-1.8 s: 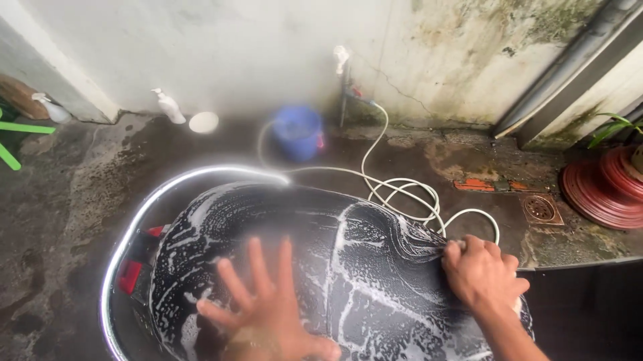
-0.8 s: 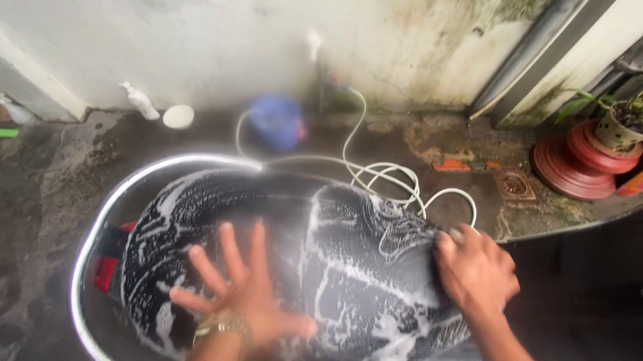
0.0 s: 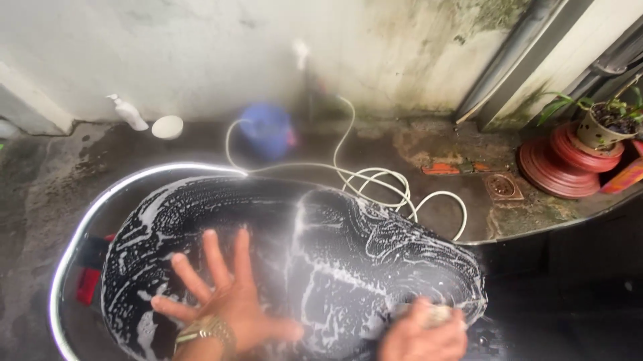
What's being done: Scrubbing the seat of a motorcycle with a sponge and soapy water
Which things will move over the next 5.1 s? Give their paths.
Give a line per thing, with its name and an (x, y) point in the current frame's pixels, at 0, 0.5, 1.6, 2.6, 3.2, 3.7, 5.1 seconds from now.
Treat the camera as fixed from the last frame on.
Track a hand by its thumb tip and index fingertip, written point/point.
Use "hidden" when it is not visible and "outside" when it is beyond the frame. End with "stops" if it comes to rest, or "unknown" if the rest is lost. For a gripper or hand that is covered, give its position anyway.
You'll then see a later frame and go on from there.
soapy beige sponge: (428, 317) (395, 281) (385, 235) (455, 270) (359, 293) (358, 315) (235, 207)
left hand: (296, 340)/(239, 227) (296, 337)/(236, 230) (281, 269)/(239, 228) (286, 271)/(246, 226) (284, 273)/(245, 230) (275, 265)/(236, 225) (265, 219)/(266, 211)
right hand: (357, 298)/(372, 278) (360, 267)/(374, 247) (333, 209)/(344, 187) (403, 256)/(411, 233) (342, 288)/(352, 263) (308, 310)/(321, 281) (257, 321)/(332, 246)

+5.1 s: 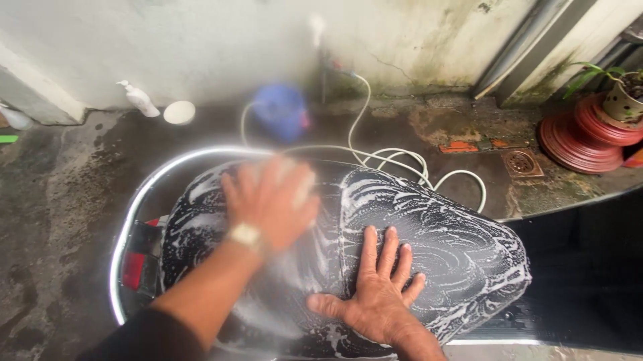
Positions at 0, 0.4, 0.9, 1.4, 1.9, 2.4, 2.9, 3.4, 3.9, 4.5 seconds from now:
soapy beige sponge: (283, 189) (298, 166) (204, 207) (262, 278) (336, 335) (203, 274) (201, 204) (250, 169) (300, 190) (249, 175)
left hand: (316, 200)/(312, 192) (317, 175)/(312, 180) (220, 210)/(235, 184) (283, 306)/(289, 269) (362, 344)/(352, 310) (260, 267)/(227, 239) (230, 202)/(223, 176) (281, 176)/(275, 167) (316, 200)/(311, 186) (290, 186)/(276, 171)
right hand: (310, 301)/(376, 225) (306, 303)/(375, 227) (309, 301)/(377, 226) (319, 313)/(377, 225) (340, 274)/(374, 223) (317, 294)/(372, 229) (317, 294)/(374, 232) (312, 289)/(380, 224) (313, 297)/(378, 224) (310, 315)/(371, 231)

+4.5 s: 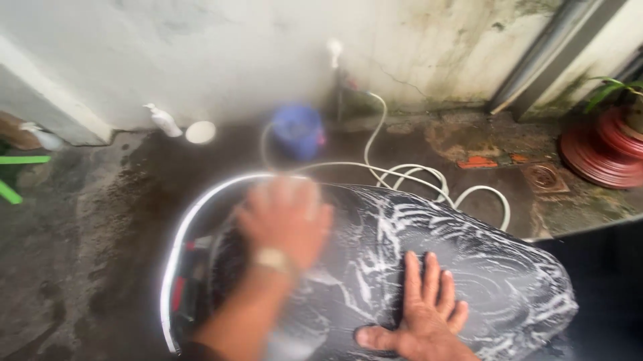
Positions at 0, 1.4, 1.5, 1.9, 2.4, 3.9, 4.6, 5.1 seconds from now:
soapy beige sponge: (291, 201) (402, 260) (407, 255) (453, 252) (448, 260) (502, 290) (585, 292) (492, 240)
left hand: (331, 211)/(316, 196) (421, 281)/(424, 253) (404, 276)/(410, 235) (355, 292)/(310, 239) (391, 311)/(326, 229) (394, 327)/(325, 236) (392, 306)/(325, 239) (392, 305)/(323, 236)
right hand: (349, 339)/(407, 253) (434, 262)/(437, 257) (401, 272)/(409, 240) (418, 263)/(447, 227) (429, 247)/(446, 216) (433, 278)/(455, 256) (525, 257)/(534, 251) (471, 246)/(479, 221)

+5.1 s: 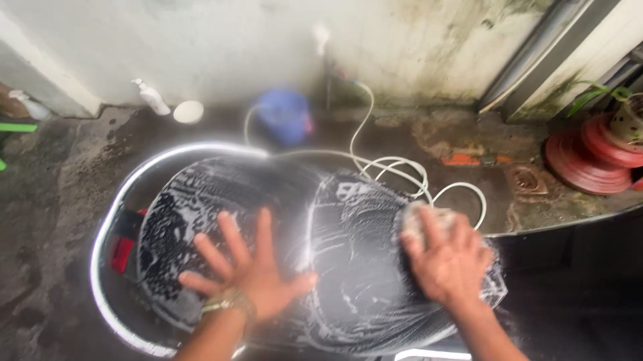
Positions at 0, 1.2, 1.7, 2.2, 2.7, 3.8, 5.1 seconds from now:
soapy beige sponge: (430, 229) (415, 223) hidden hidden hidden hidden (441, 248)
left hand: (316, 281)/(260, 212) (323, 276)/(282, 189) (320, 272)/(280, 188) (322, 273)/(282, 191) (326, 274)/(283, 189) (326, 279)/(283, 191) (324, 258)/(283, 195)
right hand: (409, 233)/(423, 211) (381, 228)/(398, 209) unknown

